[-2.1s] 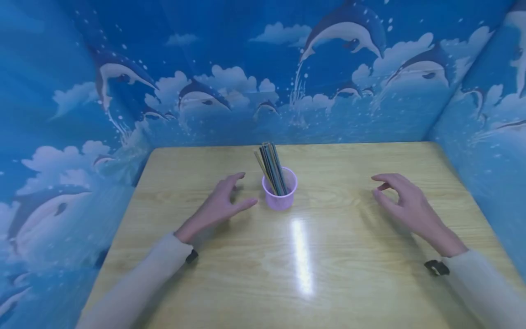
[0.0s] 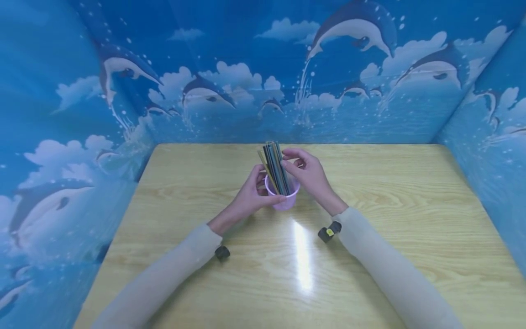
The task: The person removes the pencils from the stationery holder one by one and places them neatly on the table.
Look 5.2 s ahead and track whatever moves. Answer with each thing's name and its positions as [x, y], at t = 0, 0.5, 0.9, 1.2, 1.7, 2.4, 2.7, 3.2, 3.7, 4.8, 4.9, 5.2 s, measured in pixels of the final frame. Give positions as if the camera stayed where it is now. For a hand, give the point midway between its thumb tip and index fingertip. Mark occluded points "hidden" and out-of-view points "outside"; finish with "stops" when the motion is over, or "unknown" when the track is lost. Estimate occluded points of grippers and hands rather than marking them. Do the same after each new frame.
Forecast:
light blue pencil: hidden hidden hidden hidden hidden [294, 169] [294, 169] [299, 169] [304, 165] [333, 183] [331, 186] [330, 191]
right hand: [282, 157] [273, 157] [265, 161] [269, 159] [280, 156] [294, 155] [295, 157] [303, 154] [315, 145] [335, 153] [332, 155] [330, 160]

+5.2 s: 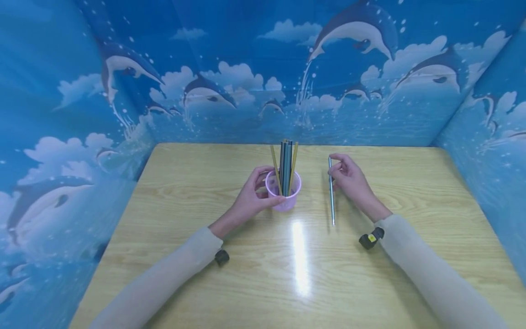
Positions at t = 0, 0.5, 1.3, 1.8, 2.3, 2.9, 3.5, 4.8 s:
light blue pencil: [331, 191] [327, 199] [326, 200] [329, 203] stops
yellow pencil: [293, 167] [293, 167] [293, 167] [293, 167] [293, 167] [293, 167] [293, 167] [306, 158]
right hand: [330, 162] [324, 171] [323, 176] [326, 169] [318, 150] [302, 150] [295, 153] [311, 139]

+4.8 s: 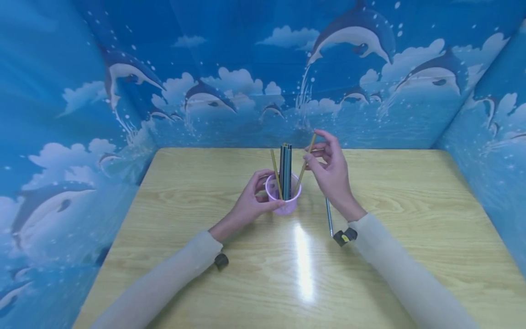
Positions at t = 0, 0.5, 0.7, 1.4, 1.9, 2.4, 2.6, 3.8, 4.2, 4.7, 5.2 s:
yellow pencil: [306, 162] [316, 157] [320, 156] [338, 179] [347, 197] [347, 205] [345, 208] stops
right hand: [311, 142] [326, 134] [330, 132] [342, 151] [346, 168] [340, 178] [339, 181] [342, 173] [332, 164] [308, 158] [290, 161]

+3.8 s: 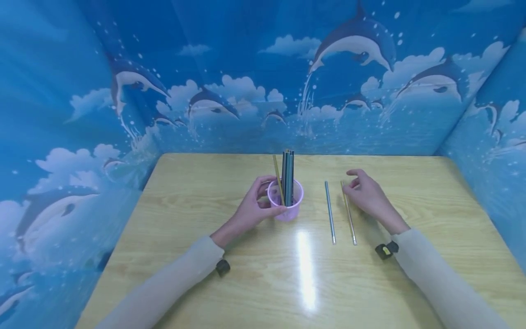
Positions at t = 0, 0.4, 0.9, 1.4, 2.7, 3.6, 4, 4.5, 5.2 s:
dark blue pencil: hidden hidden hidden [292, 177] [297, 173] [318, 161] [328, 162] [343, 165] [359, 185]
right hand: [344, 179] [334, 170] [310, 164] [292, 167] [297, 160] [328, 139] [339, 137] [355, 140] [363, 155]

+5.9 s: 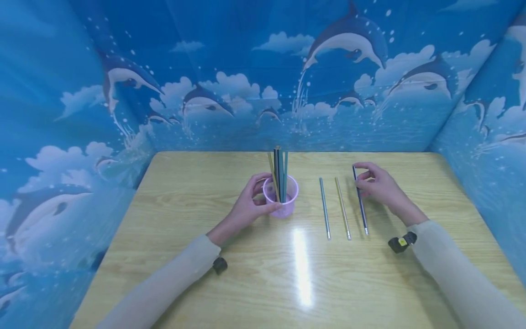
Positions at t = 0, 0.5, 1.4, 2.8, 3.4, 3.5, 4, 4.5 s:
dark blue pencil: [360, 199] [358, 206] [357, 207] stops
right hand: [355, 172] [349, 181] [349, 183] [320, 161] [292, 160] [291, 159] [285, 164] [290, 156]

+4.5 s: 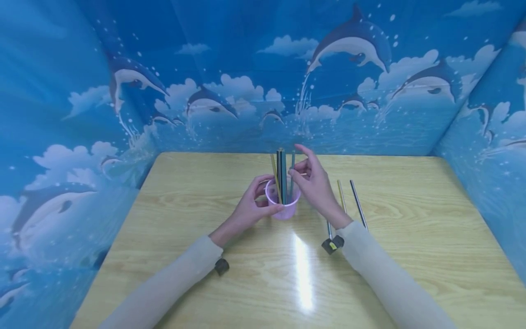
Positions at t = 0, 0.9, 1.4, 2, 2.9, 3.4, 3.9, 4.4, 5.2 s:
light blue pencil: [293, 175] [304, 168] [312, 163] [329, 166] [351, 191] [370, 202] [374, 206] [375, 208] [375, 210]
right hand: [292, 158] [310, 146] [322, 137] [339, 138] [352, 162] [365, 172] [365, 179] [364, 184] [367, 181]

